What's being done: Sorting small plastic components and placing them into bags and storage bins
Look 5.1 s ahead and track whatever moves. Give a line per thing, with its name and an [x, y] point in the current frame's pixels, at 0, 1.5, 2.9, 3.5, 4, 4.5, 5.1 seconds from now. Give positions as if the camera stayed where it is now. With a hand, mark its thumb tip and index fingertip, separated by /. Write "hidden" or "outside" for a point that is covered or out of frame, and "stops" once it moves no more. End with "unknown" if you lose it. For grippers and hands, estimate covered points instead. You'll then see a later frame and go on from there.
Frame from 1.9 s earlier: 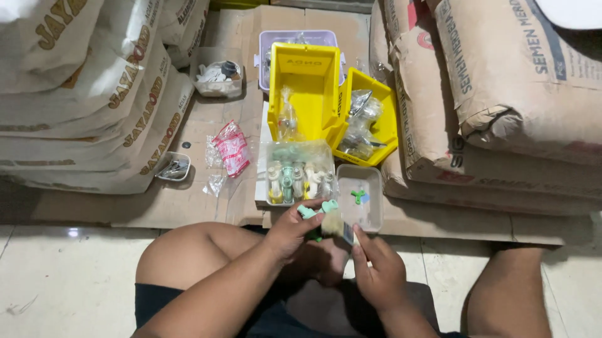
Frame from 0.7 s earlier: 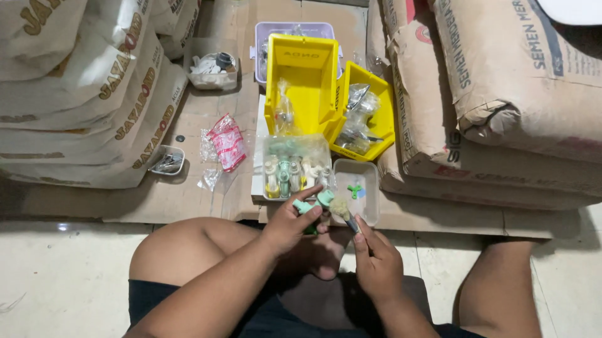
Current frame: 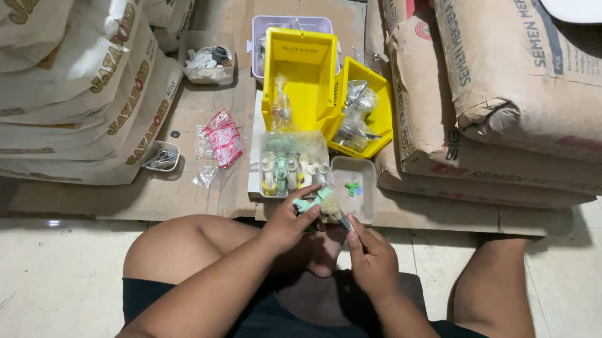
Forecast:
mint green plastic faucet: [313, 201] [310, 203] [308, 214] [313, 216] [321, 222] [319, 226] [313, 222]
small paintbrush: [343, 221] [347, 219] [338, 233] [344, 237] [356, 233] [348, 246] [347, 241]
left hand: [319, 211]/[320, 186] [316, 214]/[319, 189] [315, 224]/[314, 198] [311, 220]/[319, 202] [325, 229]/[329, 208] [326, 231]/[330, 209] [316, 226]/[315, 211]
right hand: [350, 238]/[348, 218] [354, 236]/[352, 221] [346, 251]/[342, 233] [351, 256]/[349, 235] [361, 250]/[358, 231] [355, 260]/[349, 237] [354, 259]/[349, 238]

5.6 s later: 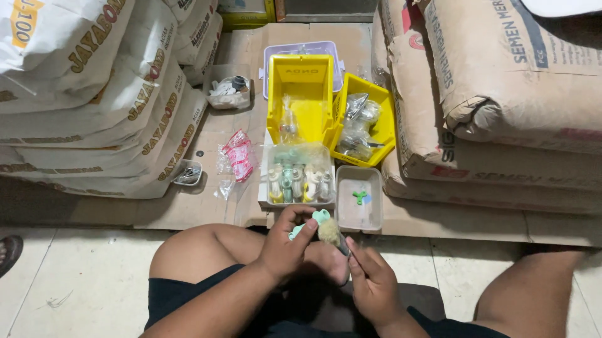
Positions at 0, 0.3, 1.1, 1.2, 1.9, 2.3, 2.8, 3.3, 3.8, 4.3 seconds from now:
small paintbrush: [341, 245] [345, 241] [344, 236] [347, 241] [345, 235] stops

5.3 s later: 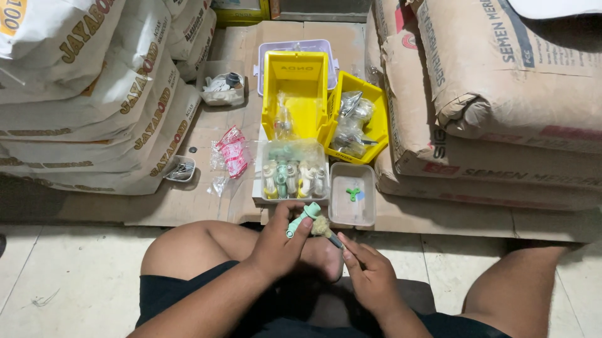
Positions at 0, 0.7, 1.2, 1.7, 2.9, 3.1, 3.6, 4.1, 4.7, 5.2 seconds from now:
small paintbrush: [334, 239] [338, 235] [340, 238] [339, 235] [341, 234] [339, 234] [340, 235] [341, 229] [331, 236] [340, 229]
right hand: [344, 257]/[340, 239] [347, 254]/[342, 234] [349, 257]/[345, 236] [348, 253]/[343, 234] [350, 253]/[346, 233] [345, 252]/[341, 234] [347, 253]/[345, 234] [347, 248]/[344, 230] [341, 256]/[342, 237] [347, 250]/[349, 232]

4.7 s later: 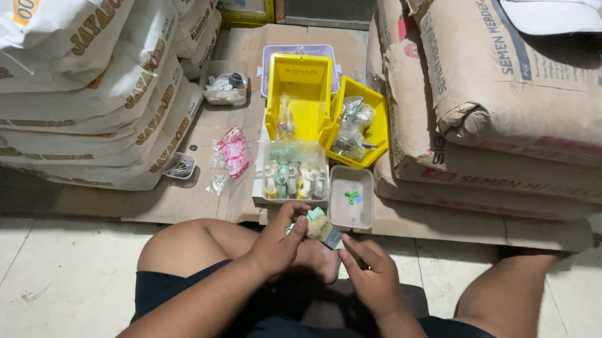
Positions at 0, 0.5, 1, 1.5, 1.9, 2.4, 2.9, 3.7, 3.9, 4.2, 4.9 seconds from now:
mint green plastic faucet: [308, 219] [303, 216] [303, 218] [305, 222] [306, 223] [308, 221] [308, 222] [307, 221] [308, 221] [310, 217] [317, 181]
small paintbrush: [332, 238] [340, 231] [338, 237] [336, 238] [339, 241] [344, 244] [337, 248] [343, 234] [345, 240] [348, 237] [352, 200]
left hand: [305, 221]/[308, 208] [302, 217]/[304, 205] [299, 217]/[305, 207] [303, 221]/[306, 210] [304, 225]/[307, 211] [307, 223]/[309, 208] [307, 227]/[309, 210] [305, 221]/[308, 209] [311, 223]/[311, 209] [318, 223]/[315, 203] [330, 183]/[326, 172]
right hand: [341, 258]/[343, 239] [348, 252]/[350, 234] [345, 256]/[346, 238] [345, 255]/[345, 239] [349, 257]/[348, 241] [351, 259]/[346, 242] [346, 261]/[340, 246] [352, 252]/[350, 232] [354, 256]/[351, 238] [357, 252]/[355, 235] [360, 215]/[361, 198]

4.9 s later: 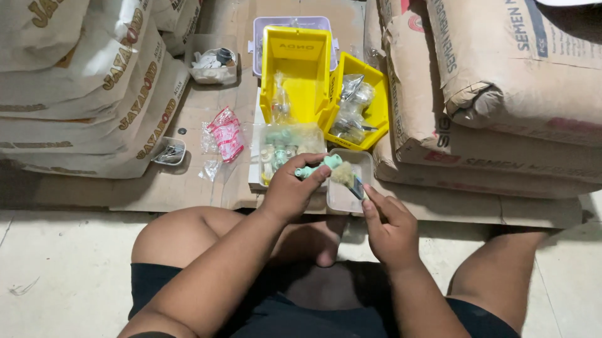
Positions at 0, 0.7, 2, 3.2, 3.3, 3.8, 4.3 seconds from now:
mint green plastic faucet: [318, 167] [303, 179] [305, 192] [302, 182] stops
small paintbrush: [356, 188] [346, 194] [340, 218] [335, 209] [331, 209] [334, 203] [328, 201]
left hand: [332, 170]/[327, 157] [309, 183]/[309, 173] [305, 188]/[306, 187] [300, 185]/[300, 182] [301, 185]/[300, 183] [298, 182]/[297, 178] [298, 186]/[300, 176]
right hand: [364, 204]/[365, 186] [356, 212]/[355, 196] [353, 240]/[351, 218] [347, 230]/[343, 211] [342, 229]/[338, 210] [345, 223]/[343, 205] [339, 223]/[337, 203]

